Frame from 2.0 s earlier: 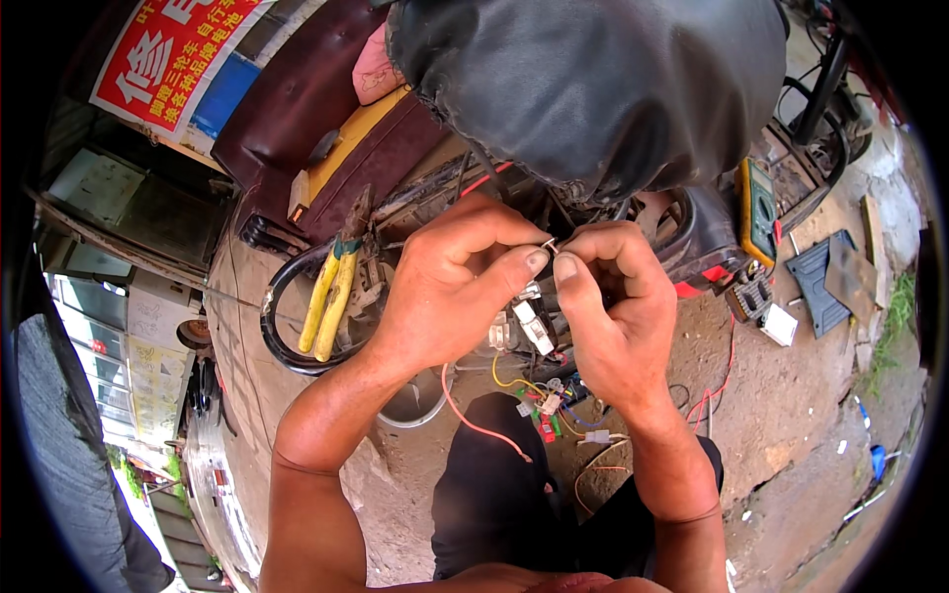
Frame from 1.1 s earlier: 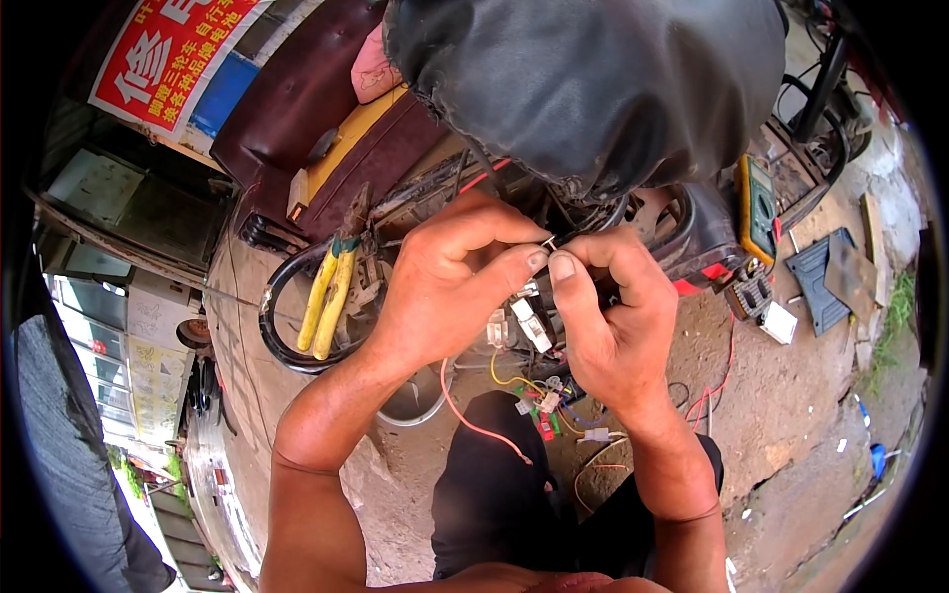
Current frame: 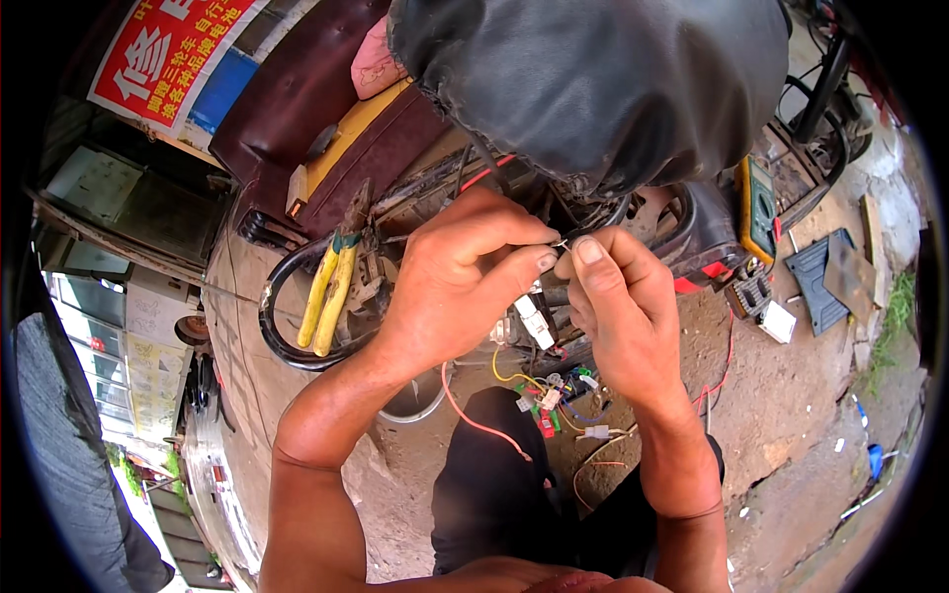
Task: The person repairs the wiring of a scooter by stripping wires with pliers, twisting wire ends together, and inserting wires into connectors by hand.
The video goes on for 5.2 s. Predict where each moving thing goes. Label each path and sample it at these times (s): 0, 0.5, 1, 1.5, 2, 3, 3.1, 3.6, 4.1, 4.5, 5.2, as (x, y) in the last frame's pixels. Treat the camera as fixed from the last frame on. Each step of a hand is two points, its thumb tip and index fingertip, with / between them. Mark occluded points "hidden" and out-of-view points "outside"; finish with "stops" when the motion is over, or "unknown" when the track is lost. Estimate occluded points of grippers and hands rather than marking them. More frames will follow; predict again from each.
blue wire: (566, 246) (567, 248) (568, 251) (569, 254) (570, 256) (601, 315) (574, 257) stops
right hand: (580, 248)/(566, 284) (569, 263)/(578, 262) (571, 263)/(576, 265) (575, 257)/(571, 282) (577, 268)/(583, 272) (587, 251)/(573, 279) (580, 257)/(576, 274) (577, 263)/(578, 275) (570, 263)/(573, 280) (570, 267)/(581, 268) (580, 260)/(569, 282)

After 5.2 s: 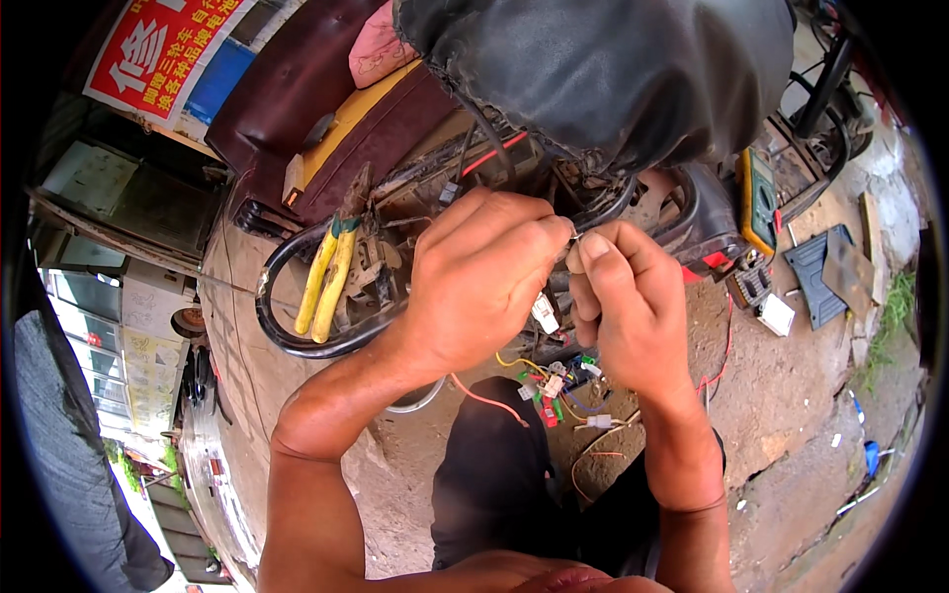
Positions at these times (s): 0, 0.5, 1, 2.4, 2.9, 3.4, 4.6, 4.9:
blue wire: (577, 240) (578, 244) hidden (566, 257) (562, 265) hidden hidden (568, 250)
left hand: (545, 244)/(559, 227) (539, 242)/(561, 223) (530, 225)/(546, 203) (518, 222)/(528, 211) (519, 228)/(532, 221) (528, 227)/(533, 222) (537, 230)/(538, 221) (537, 229)/(542, 221)
right hand: (588, 243)/(576, 265) (577, 256)/(581, 262) (582, 242)/(573, 258) (539, 244)/(559, 225) (542, 242)/(556, 225) (550, 237)/(566, 226) (548, 237)/(571, 229) (555, 245)/(575, 237)

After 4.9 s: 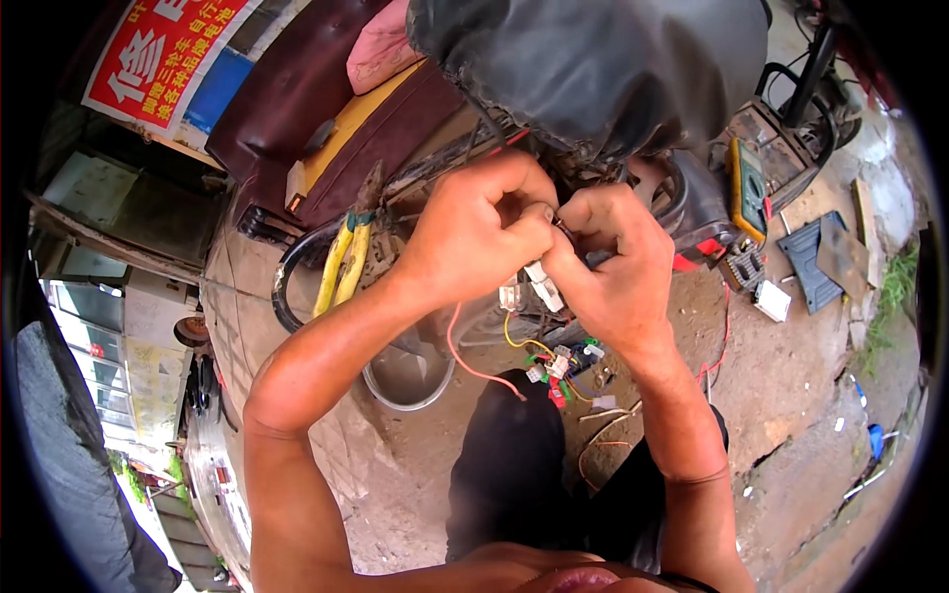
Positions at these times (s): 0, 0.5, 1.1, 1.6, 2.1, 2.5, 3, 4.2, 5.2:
blue wire: (566, 234) hidden hidden hidden hidden (630, 301) (617, 330) (612, 346) (614, 320)
left hand: (537, 217)/(542, 209) (545, 232)/(548, 224) (541, 263)/(591, 250) (561, 253)/(590, 231) (571, 253)/(585, 233) (571, 249)/(584, 234) (572, 250)/(583, 235) (566, 244)/(578, 232) (569, 242)/(578, 230)
right hand: (554, 231)/(572, 222) (560, 245)/(583, 237) (583, 274)/(589, 255) (586, 273)/(591, 267) (596, 268)/(601, 260) (624, 243)/(593, 275) (604, 254)/(594, 280) (608, 252)/(589, 281) (601, 246)/(582, 266)

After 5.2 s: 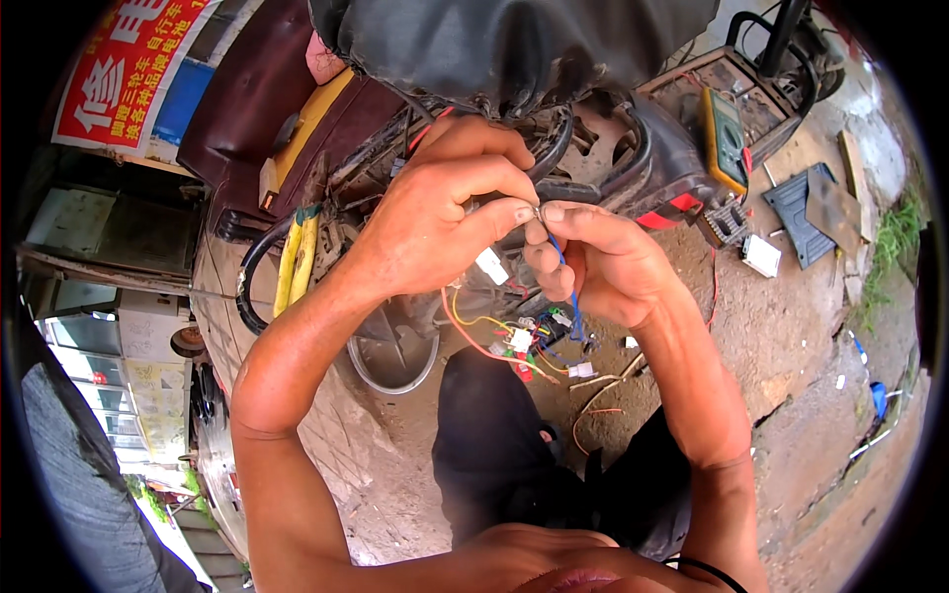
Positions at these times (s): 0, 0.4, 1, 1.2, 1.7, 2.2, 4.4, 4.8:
blue wire: (571, 289) (584, 312) (581, 252) (581, 289) (582, 236) (579, 194) (560, 265) (560, 265)
short orange wire: (574, 423) (574, 423) (574, 423) (574, 423) (574, 423) (574, 423) (580, 445) (576, 444)
left hand: (512, 210)/(521, 195) (516, 207)/(517, 198) (516, 206)/(521, 197) (515, 205)/(524, 197) (518, 209)/(524, 192) (490, 148)/(494, 149) (591, 425)/(589, 421) (594, 409)/(592, 405)
right hand: (549, 210)/(530, 234) (541, 220)/(548, 234) (566, 204)/(550, 229) (554, 213)/(543, 232) (551, 220)/(563, 222) (578, 209)/(587, 207) (773, 216)/(762, 203) (755, 225)/(747, 213)

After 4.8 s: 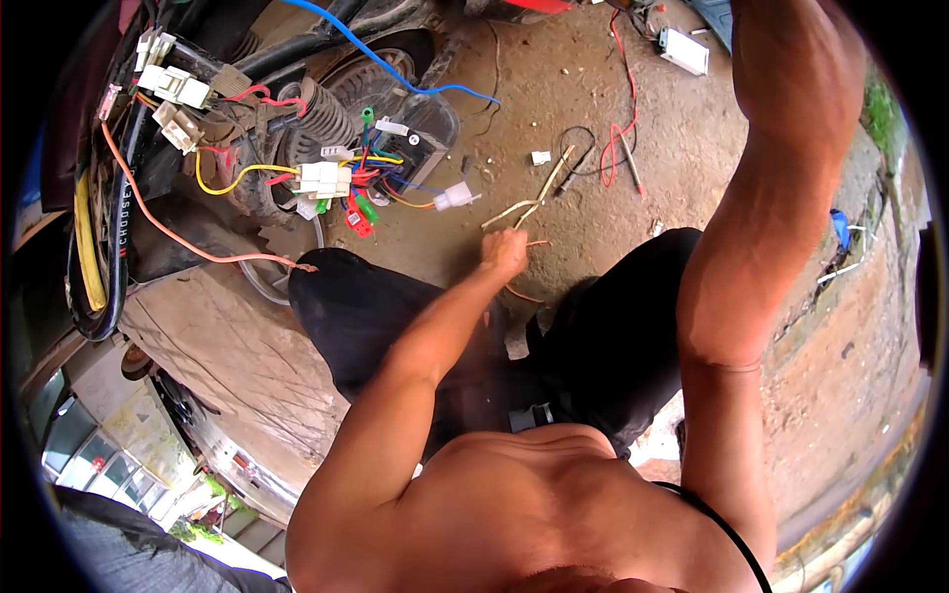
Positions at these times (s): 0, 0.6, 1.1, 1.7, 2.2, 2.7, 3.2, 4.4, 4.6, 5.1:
short orange wire: (513, 289) (568, 132) (601, 80) (637, 68) (628, 82) (591, 31) (589, 68) (538, 97) (502, 79) (482, 127)
left hand: (521, 245)/(517, 242) (543, 139)/(538, 137) (544, 95)/(539, 85) (588, 216)/(592, 195) (506, 112)/(543, 33) (382, 158)/(370, 64) (470, 81)/(455, 69) (497, 93)/(478, 94) (481, 67)/(442, 90) (468, 144)/(441, 87)

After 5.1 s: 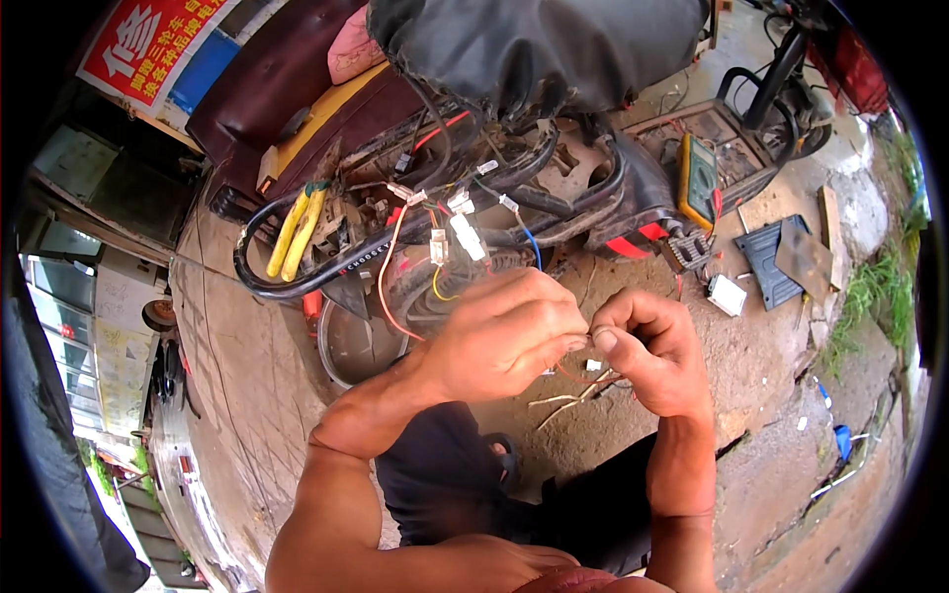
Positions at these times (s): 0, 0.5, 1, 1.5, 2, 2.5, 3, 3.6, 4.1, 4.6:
short orange wire: (589, 338) (591, 330) (587, 366) (599, 312) (586, 319) (613, 310) (623, 317) (553, 223) (507, 190) (494, 188)
left hand: (577, 341)/(580, 320) (560, 308)/(556, 335) (574, 319)/(588, 271) (576, 307)/(571, 305) (574, 303)/(566, 305) (534, 274)/(541, 277) (523, 280)/(527, 266) (480, 176)/(480, 163) (470, 177)/(471, 174) (470, 179)/(462, 173)
right hand: (594, 338)/(598, 343) (584, 337)/(594, 332) (600, 322)/(606, 322) (595, 319)/(605, 314) (591, 323)/(599, 324) (593, 312)/(608, 308) (588, 308)/(601, 305) (552, 234)/(564, 240) (511, 206)/(525, 210) (499, 201)/(511, 212)

